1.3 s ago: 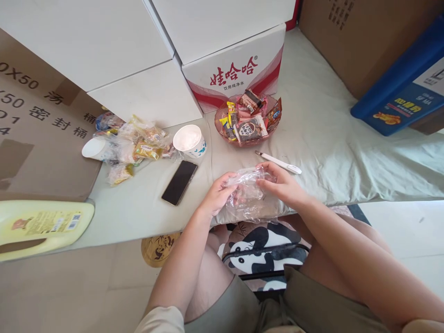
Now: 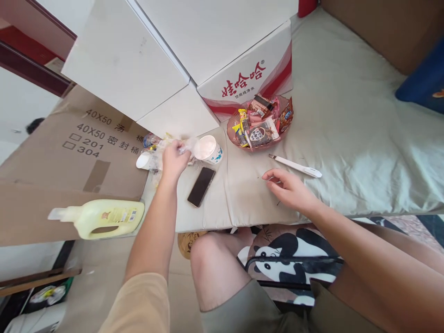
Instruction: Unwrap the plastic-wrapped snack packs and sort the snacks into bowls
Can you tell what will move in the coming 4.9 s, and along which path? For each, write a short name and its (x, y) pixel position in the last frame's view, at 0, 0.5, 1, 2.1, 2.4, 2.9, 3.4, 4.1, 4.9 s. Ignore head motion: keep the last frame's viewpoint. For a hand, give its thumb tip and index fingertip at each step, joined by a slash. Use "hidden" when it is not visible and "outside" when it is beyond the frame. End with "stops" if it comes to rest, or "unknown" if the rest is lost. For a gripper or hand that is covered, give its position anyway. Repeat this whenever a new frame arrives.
brown snack pack: hidden hidden hidden (184, 170) (182, 175) (191, 169) (268, 177) (264, 190) (249, 170)
clear plastic wrap sheet: hidden hidden hidden (180, 169) (178, 173) (187, 165) (261, 168) (261, 189) (250, 172)
left hand: (187, 154)/(186, 150) (215, 153)/(216, 149) unknown
right hand: (267, 183)/(263, 181) (266, 180)/(260, 182) (264, 184)/(259, 186) (265, 187)/(260, 189) (266, 186)/(260, 188) (264, 187)/(258, 182) (263, 184)/(265, 173) (265, 187)/(257, 187) (297, 169)/(296, 160)

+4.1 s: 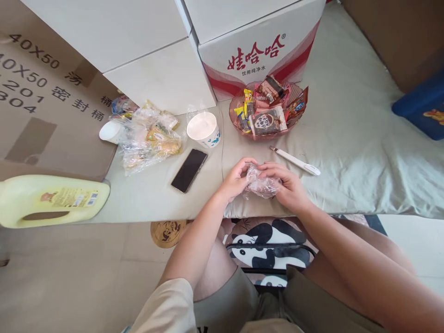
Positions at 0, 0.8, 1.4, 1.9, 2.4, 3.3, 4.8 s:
brown snack pack: (264, 183) (250, 159) (228, 149) (248, 167) (255, 177) stops
clear plastic wrap sheet: (262, 181) (252, 161) (229, 151) (248, 168) (247, 172) (250, 175) (251, 177)
white utility knife: (296, 161) (291, 158) (258, 167) (283, 157) stops
left hand: (262, 176)/(257, 165) (255, 168)/(237, 156) (234, 161)/(214, 154) (245, 169)/(239, 170) (232, 163)/(229, 166) (234, 171)/(230, 154) (227, 167)/(230, 168)
right hand: (266, 180)/(258, 179) (298, 165)/(297, 156) (272, 174)/(264, 176) (286, 167)/(280, 159) (274, 176)/(267, 174) (275, 180)/(270, 170) (282, 171)/(278, 175)

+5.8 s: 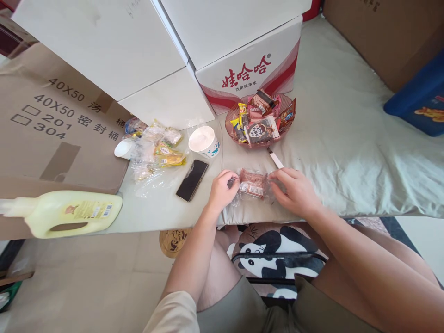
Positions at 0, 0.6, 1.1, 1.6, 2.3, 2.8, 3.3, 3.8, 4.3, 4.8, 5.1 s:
brown snack pack: (252, 184) (251, 184) (252, 186) (254, 189) (253, 189) (252, 188) (247, 179) (253, 198) (255, 192) (255, 188) (254, 188)
clear plastic wrap sheet: (250, 187) (249, 185) (246, 190) (247, 195) (249, 195) (244, 195) (240, 185) (239, 208) (244, 194) (244, 190) (241, 187)
left hand: (236, 180)/(239, 182) (224, 174)/(224, 176) (231, 178)/(228, 175) (238, 185)/(236, 177) (241, 195)/(242, 195) (245, 185)/(245, 189) (232, 171)/(231, 176) (244, 194)/(236, 194) (250, 189)/(251, 177) (242, 182)/(242, 177) (238, 179)/(239, 177)
right hand: (271, 183)/(267, 183) (282, 178)/(281, 179) (275, 185)/(266, 185) (274, 184)/(268, 183) (284, 175)/(280, 174) (263, 187)/(265, 186) (260, 184)/(258, 173) (262, 186)/(252, 177) (263, 188)/(260, 186) (265, 181)/(259, 185) (263, 183)/(252, 184)

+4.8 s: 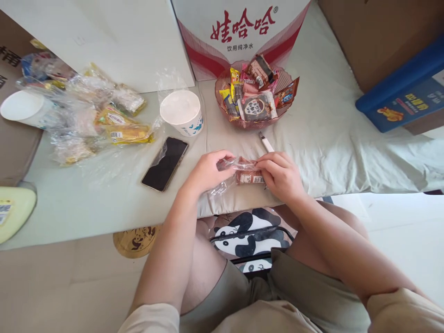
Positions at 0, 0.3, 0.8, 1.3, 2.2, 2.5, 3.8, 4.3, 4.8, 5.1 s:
clear plastic wrap sheet: (237, 176) (235, 173) (261, 174) (258, 172) stops
left hand: (235, 168)/(234, 161) (236, 163)/(234, 161) (249, 171)/(258, 159) (250, 172)/(257, 160) (255, 174)/(259, 165) (256, 174)/(259, 165) (255, 175)/(260, 168) (254, 175)/(260, 169) (254, 175)/(260, 169) (250, 167)/(254, 164)
right hand: (262, 166)/(253, 170) (258, 168)/(245, 170) (268, 169)/(264, 158) (264, 173)/(257, 164) (263, 175)/(253, 171) (263, 174)/(253, 171) (262, 176)/(254, 174) (262, 177)/(253, 175) (262, 177)/(254, 175) (265, 174)/(256, 168)

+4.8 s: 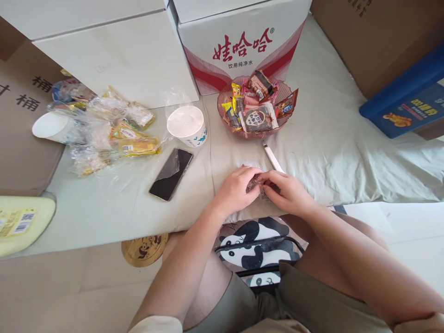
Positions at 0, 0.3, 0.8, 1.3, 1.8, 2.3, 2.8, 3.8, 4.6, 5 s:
brown snack pack: (256, 183) (257, 184) (251, 181) (249, 179) (247, 184) (272, 170) (298, 135) (290, 136) stops
clear plastic wrap sheet: (258, 185) (259, 184) (244, 176) (239, 176) (242, 187) (248, 184) (244, 179) (248, 184) (245, 186) (245, 182)
left hand: (258, 185)/(264, 178) (253, 177)/(257, 174) (213, 156)/(209, 154) (215, 157)/(214, 158) (231, 181)/(219, 189) (222, 180)/(218, 176) (219, 177)/(216, 173) (218, 180)/(214, 176) (222, 180)/(218, 178) (226, 179)/(222, 176)
right hand: (266, 186)/(258, 185) (269, 183)/(259, 177) (273, 178)/(270, 161) (272, 197)/(267, 199) (257, 195)/(248, 180) (267, 182)/(266, 154) (309, 146)/(325, 129) (290, 150)/(297, 132) (286, 154)/(284, 144) (270, 173)/(267, 161)

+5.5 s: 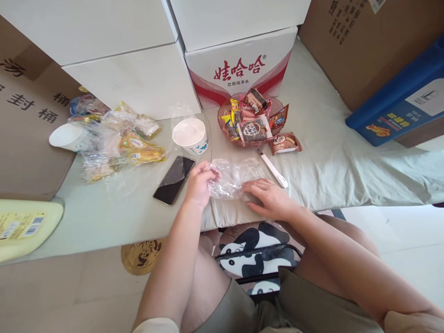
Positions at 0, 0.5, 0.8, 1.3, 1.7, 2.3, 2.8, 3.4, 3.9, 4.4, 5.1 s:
clear plastic wrap sheet: (236, 179) (229, 178) (233, 177) (235, 175) (243, 177) stops
left hand: (216, 176)/(208, 174) (212, 184)/(205, 174) (228, 189)/(231, 185) (217, 195)/(216, 194) (218, 177)/(214, 179) (220, 183)/(215, 181) (218, 180)/(215, 181) (219, 183)/(219, 183) (220, 183)/(221, 184) (222, 185)/(223, 186) (220, 177)/(220, 175)
right hand: (249, 202)/(241, 194) (252, 195)/(248, 197) (254, 191)/(251, 192) (262, 188)/(255, 189) (272, 178)/(271, 174) (280, 172)/(278, 169) (276, 175)/(272, 171) (270, 178)/(267, 174) (268, 181)/(264, 182) (263, 186)/(260, 189) (262, 194)/(255, 198)

